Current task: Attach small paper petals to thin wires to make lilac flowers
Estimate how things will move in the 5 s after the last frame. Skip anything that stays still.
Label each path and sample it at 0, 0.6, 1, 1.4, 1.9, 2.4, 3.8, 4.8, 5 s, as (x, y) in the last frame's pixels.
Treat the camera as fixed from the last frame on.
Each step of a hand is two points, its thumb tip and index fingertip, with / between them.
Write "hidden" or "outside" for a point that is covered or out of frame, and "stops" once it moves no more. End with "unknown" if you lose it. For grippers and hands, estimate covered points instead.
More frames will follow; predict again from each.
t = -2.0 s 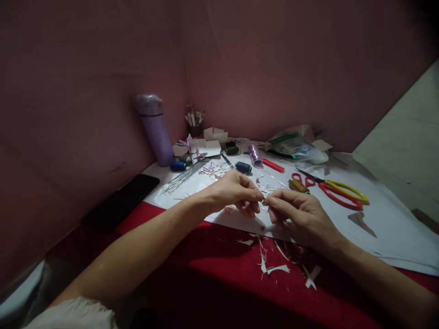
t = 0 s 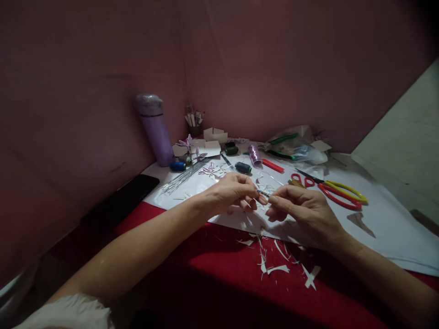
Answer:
left hand: (263, 196)/(255, 194) (258, 203)/(254, 197) (266, 204)/(261, 194) (270, 195)/(263, 203) (271, 192)/(261, 200) (267, 183)/(266, 201) (265, 194)/(260, 200) (269, 195)/(261, 201) (268, 196)/(261, 202)

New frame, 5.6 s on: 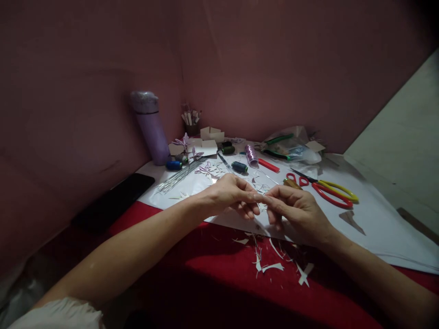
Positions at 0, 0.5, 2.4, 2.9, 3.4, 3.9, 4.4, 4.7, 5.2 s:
thin wire with paper petal and thread: (261, 196) (259, 196) (255, 184) (256, 186) (257, 186) (262, 190) (263, 194) stops
left hand: (267, 197)/(260, 205) (261, 196)/(254, 200) (255, 182)/(251, 186) (256, 184)/(252, 188) (257, 182)/(253, 187) (262, 189)/(257, 194) (266, 193)/(259, 199) (265, 193)/(260, 199) (270, 194)/(262, 201)
right hand: (261, 198)/(267, 208) (318, 158)/(305, 165) unknown

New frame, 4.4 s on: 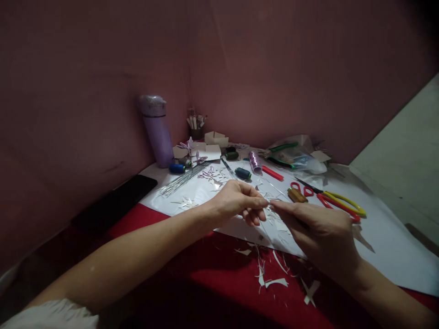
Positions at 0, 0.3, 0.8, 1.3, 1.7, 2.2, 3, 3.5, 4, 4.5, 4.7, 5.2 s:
thin wire with paper petal and thread: (269, 204) (270, 204) (270, 205) (268, 205) (269, 207) (269, 205) (273, 207) (265, 195) (261, 187) (266, 186) (274, 198) (270, 195)
left hand: (271, 203)/(265, 208) (271, 202)/(265, 209) (276, 204)/(267, 211) (270, 204)/(267, 211) (272, 208)/(268, 213) (278, 206)/(268, 211) (277, 206)/(269, 209) (266, 193)/(263, 198) (264, 183)/(259, 188) (266, 183)/(263, 190) (276, 196)/(272, 201) (274, 195)/(271, 199)
right hand: (278, 211)/(272, 208) (278, 210)/(274, 207) (277, 210)/(273, 206) (276, 212)/(270, 212) (277, 215)/(272, 217) (277, 213)/(269, 208) (283, 207)/(286, 216) (277, 206)/(274, 204) (268, 212)/(262, 210) (277, 212)/(272, 210) (290, 190)/(286, 190) (288, 199)/(283, 195)

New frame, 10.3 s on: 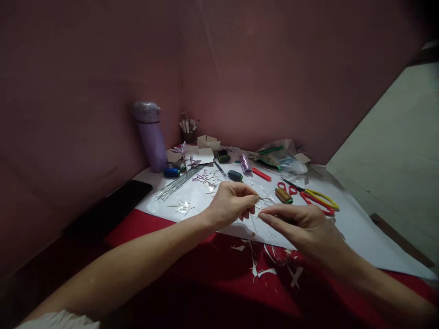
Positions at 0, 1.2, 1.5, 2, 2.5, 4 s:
right hand: (263, 215)/(258, 219) (260, 211)/(255, 216) (268, 194)/(272, 204) (259, 212)/(256, 217) (263, 199)/(263, 207) (261, 206)/(261, 214)

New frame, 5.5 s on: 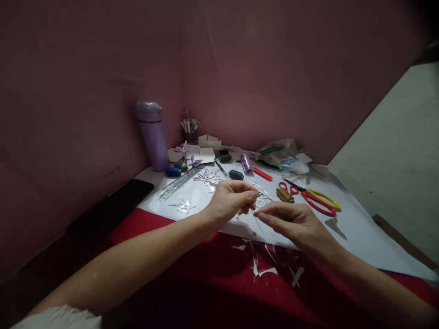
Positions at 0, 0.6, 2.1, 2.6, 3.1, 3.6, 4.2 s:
thin wire with paper petal and thread: (261, 195) (263, 194) (261, 196) (265, 194) (267, 201) (259, 196) (258, 192)
left hand: (264, 193)/(261, 199) (264, 192)/(261, 198) (264, 194)/(260, 201) (265, 192)/(262, 198) (270, 201)/(265, 207) (262, 195)/(259, 201) (260, 189)/(259, 193)
right hand: (260, 215)/(257, 221) (261, 211)/(260, 217) (259, 215)/(255, 220) (263, 203)/(263, 209) (264, 191)/(267, 199) (258, 207)/(255, 213) (261, 197)/(260, 196)

